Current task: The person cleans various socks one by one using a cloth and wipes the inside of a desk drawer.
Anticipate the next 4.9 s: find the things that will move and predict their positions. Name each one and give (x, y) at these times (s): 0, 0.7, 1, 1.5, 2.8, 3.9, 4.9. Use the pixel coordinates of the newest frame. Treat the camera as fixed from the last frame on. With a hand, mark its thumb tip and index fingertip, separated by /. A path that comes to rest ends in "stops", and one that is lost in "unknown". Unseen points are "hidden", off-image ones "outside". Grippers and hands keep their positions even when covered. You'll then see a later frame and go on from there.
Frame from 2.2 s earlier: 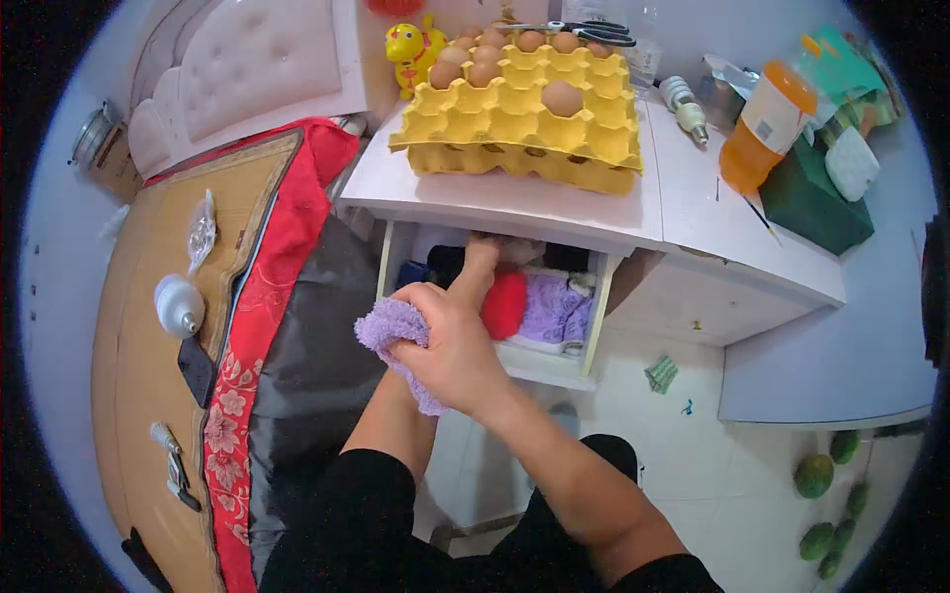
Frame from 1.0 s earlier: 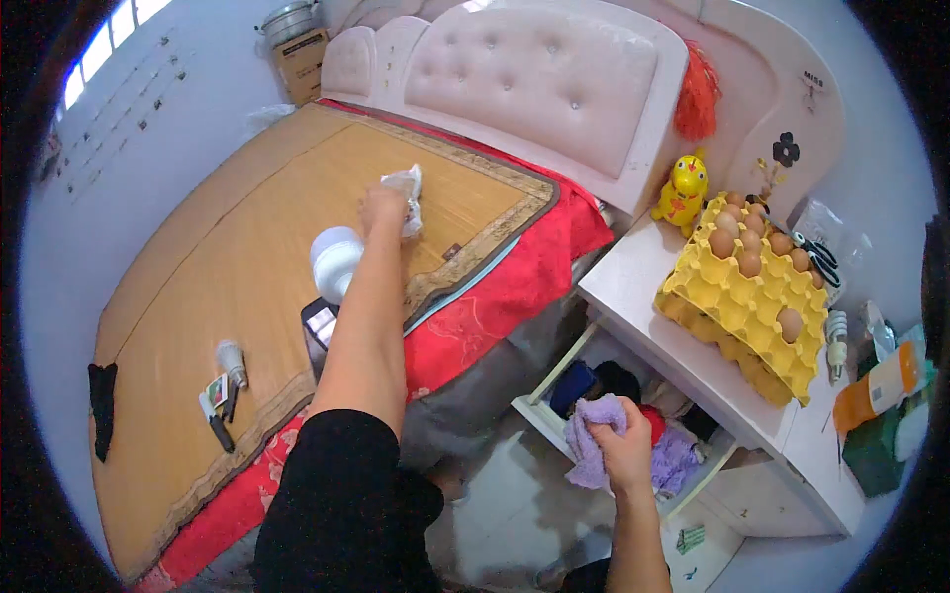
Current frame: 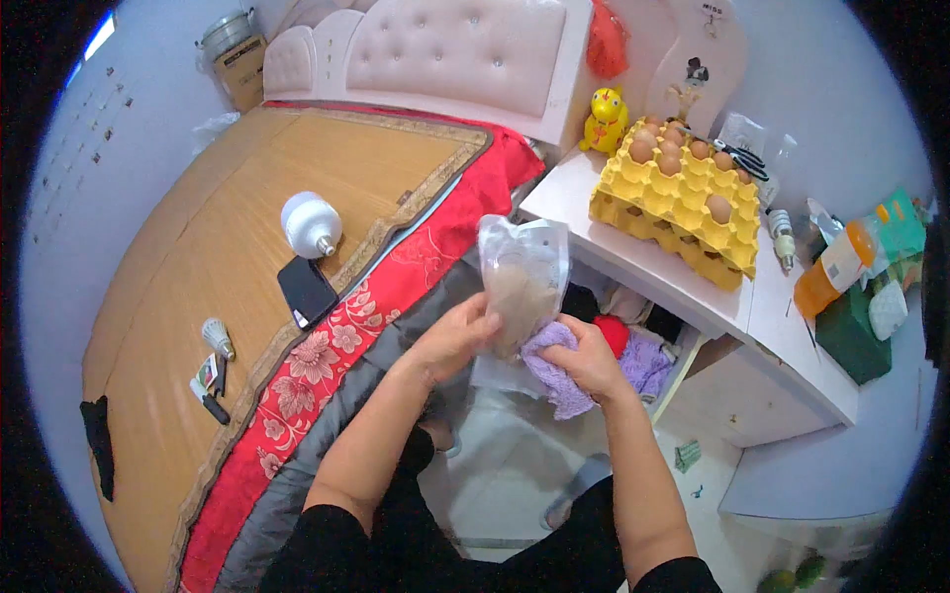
purple cleaning cloth: (554, 366) (574, 338) (567, 347) (588, 340) (551, 334) (496, 376) (568, 342)
plastic packet of beige socks: (518, 301) (502, 344) (502, 355) (503, 317) (509, 343) (478, 295) (516, 321)
left hand: (512, 325)/(518, 296) (519, 339)/(524, 320) (487, 293)/(510, 303) (508, 309)/(512, 296) (523, 352)/(523, 320) (489, 297)/(482, 280) (510, 303)/(507, 295)
right hand: (542, 350)/(537, 330) (566, 314)/(568, 304) (557, 324)/(554, 319) (585, 311)/(576, 310) (549, 334)/(558, 309) (518, 364)/(504, 346) (557, 325)/(557, 307)

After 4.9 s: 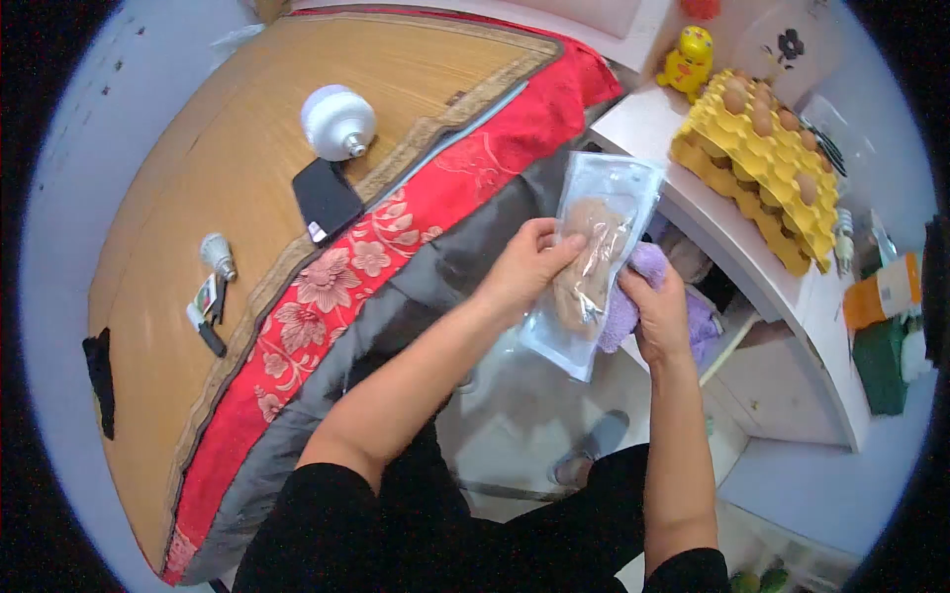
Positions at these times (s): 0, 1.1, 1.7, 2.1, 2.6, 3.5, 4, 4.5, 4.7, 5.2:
purple cleaning cloth: (631, 292) (690, 257) (543, 332) (641, 260) (613, 325) (559, 321) (631, 304) (603, 332) (619, 315) (625, 323)
plastic packet of beige socks: (592, 262) (580, 276) (556, 219) (584, 268) (558, 241) (528, 221) (514, 217) (567, 277) (569, 271) (586, 284)
left hand: (570, 236)/(562, 226) (587, 296)/(593, 266) (564, 234)/(564, 209) (583, 240)/(594, 236) (543, 204)/(565, 213) (510, 189)/(541, 190) (479, 175)/(510, 172) (576, 280)/(579, 263) (576, 274)/(577, 258) (577, 280)/(582, 268)
right hand: (621, 270)/(622, 249) (678, 266)/(690, 237) (569, 333)/(551, 312) (630, 283)/(637, 242) (612, 327)/(603, 299) (575, 327)/(560, 296) (632, 290)/(615, 274) (598, 306)/(600, 300) (616, 295)/(616, 287) (624, 298)/(622, 291)

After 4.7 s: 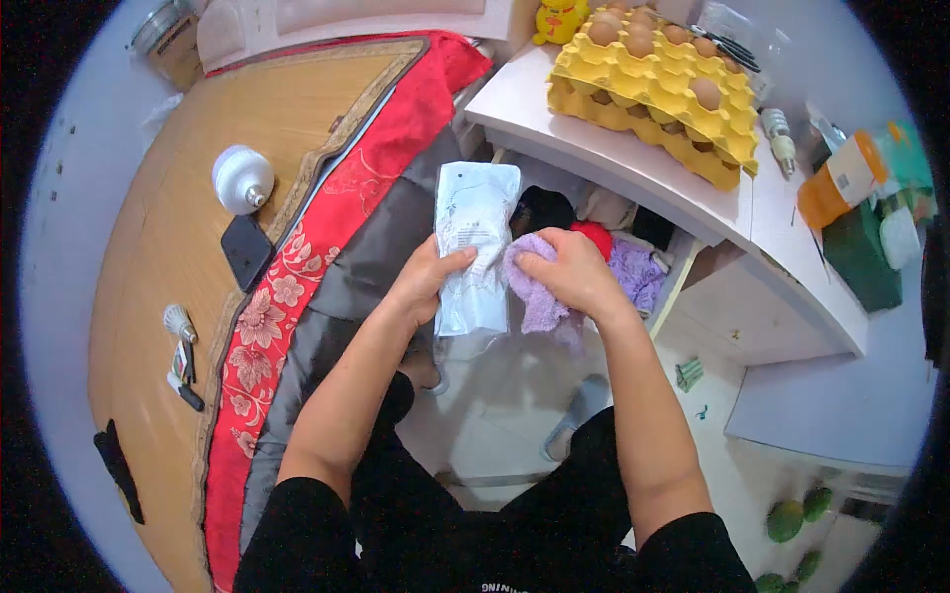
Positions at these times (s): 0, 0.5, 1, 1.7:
purple cleaning cloth: (534, 282) (545, 288) (637, 228) (686, 229)
plastic packet of beige socks: (475, 252) (496, 259) (504, 270) (547, 212)
left hand: (478, 253)/(483, 237) (481, 258)/(491, 245) (493, 255)/(505, 248) (541, 179)/(544, 180)
right hand: (521, 263)/(528, 254) (533, 263)/(535, 257) (650, 179)/(639, 177) (704, 183)/(689, 176)

